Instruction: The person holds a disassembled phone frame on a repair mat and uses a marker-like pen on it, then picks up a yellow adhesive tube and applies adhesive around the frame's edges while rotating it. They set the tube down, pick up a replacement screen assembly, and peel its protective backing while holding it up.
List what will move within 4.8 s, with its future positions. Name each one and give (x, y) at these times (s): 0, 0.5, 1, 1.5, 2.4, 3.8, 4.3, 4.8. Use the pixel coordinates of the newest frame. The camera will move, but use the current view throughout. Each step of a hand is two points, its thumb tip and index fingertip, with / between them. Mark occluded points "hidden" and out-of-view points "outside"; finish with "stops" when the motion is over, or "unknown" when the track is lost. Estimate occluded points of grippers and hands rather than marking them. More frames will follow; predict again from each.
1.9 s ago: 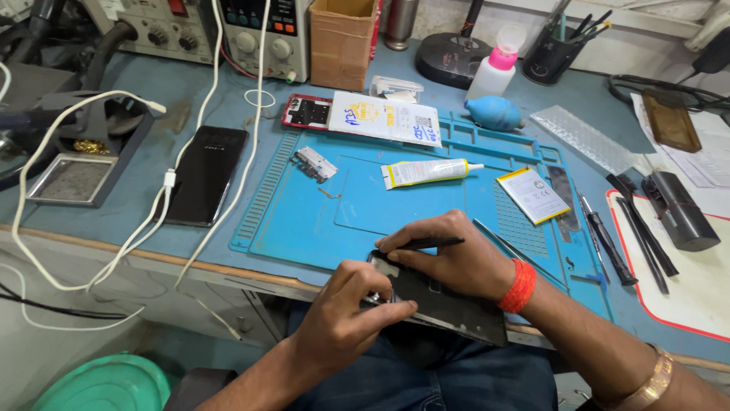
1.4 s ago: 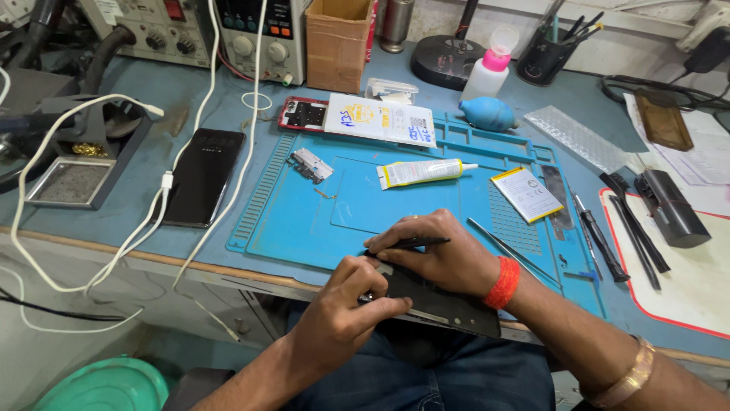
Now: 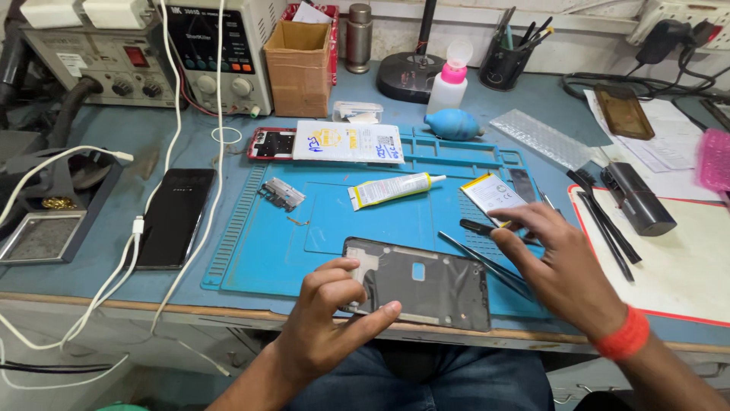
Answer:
black phone frame: (416, 283) (430, 245) (434, 245) (436, 244) (436, 243) (433, 274) (428, 325) (407, 342)
black tweezers: (490, 233) (518, 235) stops
left hand: (390, 315)/(401, 308) (357, 290)/(377, 264) (380, 256)/(371, 241) (373, 254)/(367, 235) (380, 254)/(376, 238) (337, 247)/(358, 242) (308, 268)/(356, 289) (366, 282)/(422, 291)
right hand: (496, 240)/(490, 221) (465, 264)/(464, 231) (465, 266)/(472, 227) (464, 263)/(471, 224) (467, 261)/(473, 223) (471, 287)/(475, 239) (474, 343)/(480, 267) (441, 349)/(432, 273)

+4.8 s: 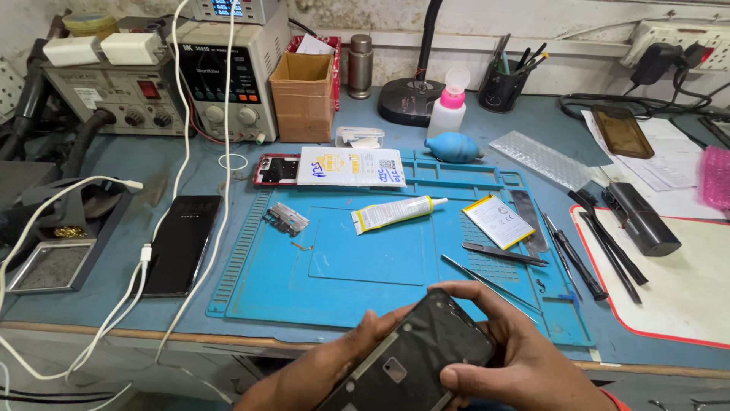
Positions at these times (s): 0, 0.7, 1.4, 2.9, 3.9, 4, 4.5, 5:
black phone frame: (413, 368) (414, 362) (392, 341) (408, 312) (321, 244) (303, 240) (339, 258) (387, 267)
left hand: (371, 305)/(427, 313) (386, 328)/(437, 325) (359, 303)/(410, 296) (361, 291)/(407, 246) (259, 223)/(297, 190) (239, 224)/(275, 190) (282, 245)/(311, 217) (322, 254)/(341, 238)
right hand: (447, 375)/(436, 295) (449, 360)/(446, 292) (424, 344)/(460, 256) (502, 345)/(481, 277) (467, 260)/(476, 207) (488, 254)/(487, 214) (434, 310)/(446, 243) (406, 324)/(406, 247)

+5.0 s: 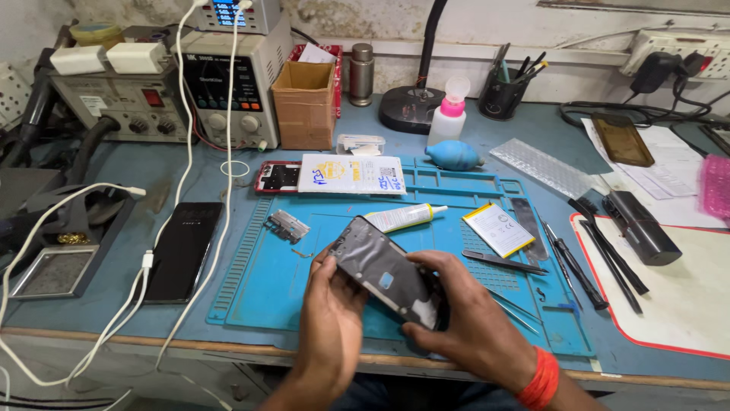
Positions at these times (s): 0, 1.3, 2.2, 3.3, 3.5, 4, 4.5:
black phone frame: (388, 274) (411, 297) stops
yellow and white adhesive tube: (398, 218) (391, 222) (472, 241) (471, 257) (469, 258) (481, 249) (478, 252)
small white tube cap: (440, 209) hidden (414, 246) (406, 258) (410, 262) (382, 240) hidden
left hand: (323, 261)/(342, 245) (379, 338)/(372, 255) (417, 250)/(411, 246) (421, 269)/(406, 257) (418, 260)/(410, 260) (382, 243)/(383, 232) (399, 260)/(407, 229)
right hand: (406, 331)/(407, 254) (411, 233)/(398, 212) (503, 223)/(483, 226) (502, 249)/(484, 244) (500, 249)/(482, 244) (512, 242)/(490, 239) (511, 244)/(490, 242)

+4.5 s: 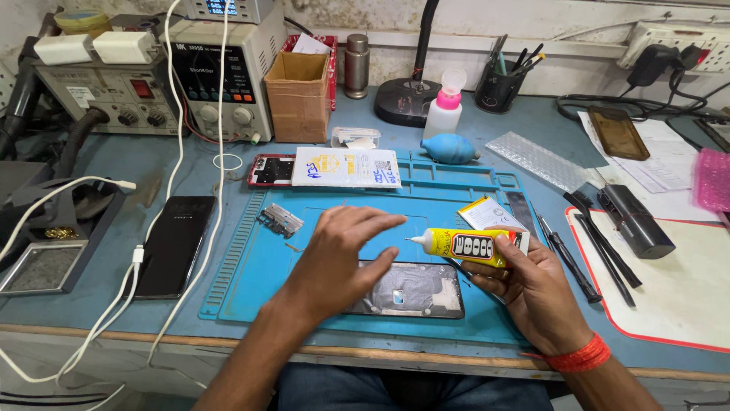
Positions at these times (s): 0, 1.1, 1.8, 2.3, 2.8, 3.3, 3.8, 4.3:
yellow and white adhesive tube: (473, 245) (457, 292) (470, 314) (487, 309) stops
left hand: (394, 254)/(401, 223) (424, 284)/(416, 273) (417, 285)/(416, 274) (389, 249)/(389, 247) (379, 225)/(412, 205) (302, 247)/(367, 242) (264, 285)/(272, 294) (271, 293)/(279, 294)
right hand: (506, 238)/(485, 235) (430, 325)/(438, 256) (449, 323)/(449, 284) (455, 317)/(456, 286) (458, 313)/(458, 286) (454, 312)/(457, 289) stops

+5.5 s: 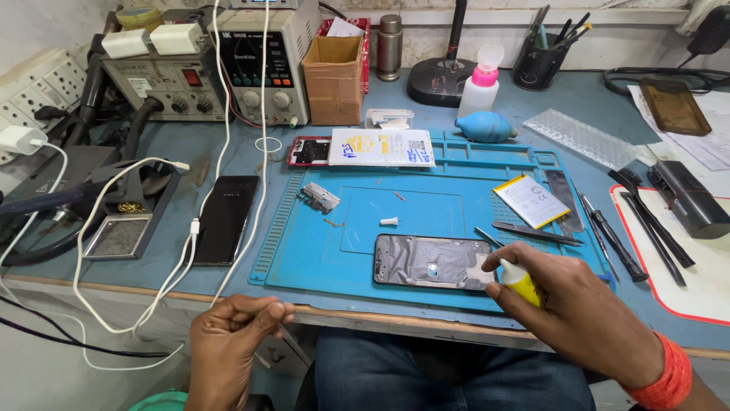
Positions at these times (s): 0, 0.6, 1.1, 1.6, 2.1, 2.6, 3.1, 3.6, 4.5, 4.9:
yellow and white adhesive tube: (522, 285) (522, 285) (524, 284) (523, 285) (521, 285) (521, 284) (523, 283) (504, 298) (485, 312) (501, 310)
left hand: (275, 305)/(276, 303) (265, 314)/(271, 319) (251, 313)/(270, 313) (196, 345)/(202, 364) (224, 351)/(226, 349) (217, 335)/(215, 326) (202, 322)/(217, 314) (228, 298)/(246, 308) (489, 342)/(476, 319) (494, 334)/(481, 306)
right hand: (485, 291)/(487, 267) (488, 291)/(490, 270) (487, 291)/(490, 269) (487, 291)/(489, 270) (487, 290)/(489, 269) (487, 290)/(489, 269) (488, 290)/(490, 268) (469, 304)/(467, 272) (465, 334)/(510, 237) (470, 335)/(521, 224)

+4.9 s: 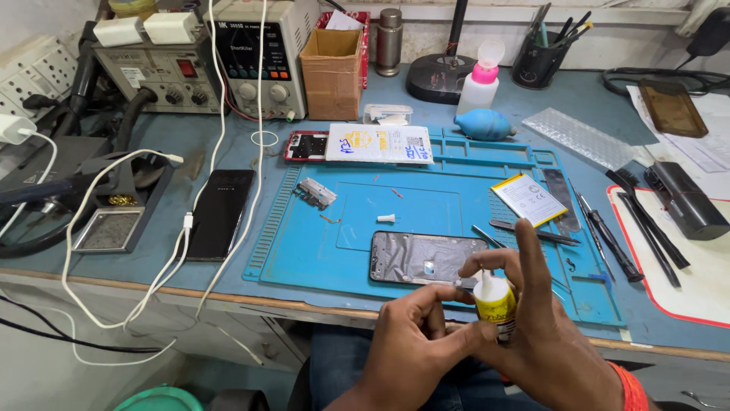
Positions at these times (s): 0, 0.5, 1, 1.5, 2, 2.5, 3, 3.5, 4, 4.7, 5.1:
yellow and white adhesive tube: (496, 308) (456, 293) (451, 283) (449, 262) (452, 233) (441, 231) (438, 233) stops
left hand: (489, 333)/(477, 304) (427, 271)/(426, 264) (409, 262)/(422, 267) (442, 274)/(451, 263) (432, 358)/(433, 357) (428, 364)/(436, 358) (431, 369)/(436, 362) (429, 363)/(428, 363) (416, 350)/(420, 357) (411, 351)/(413, 357) (411, 351)/(413, 357)
right hand: (465, 333)/(518, 223) (509, 364)/(485, 248) (523, 307)/(463, 257) (487, 267)/(468, 247) (460, 236)/(457, 218) (443, 237)/(444, 217) (440, 239)/(442, 219) stops

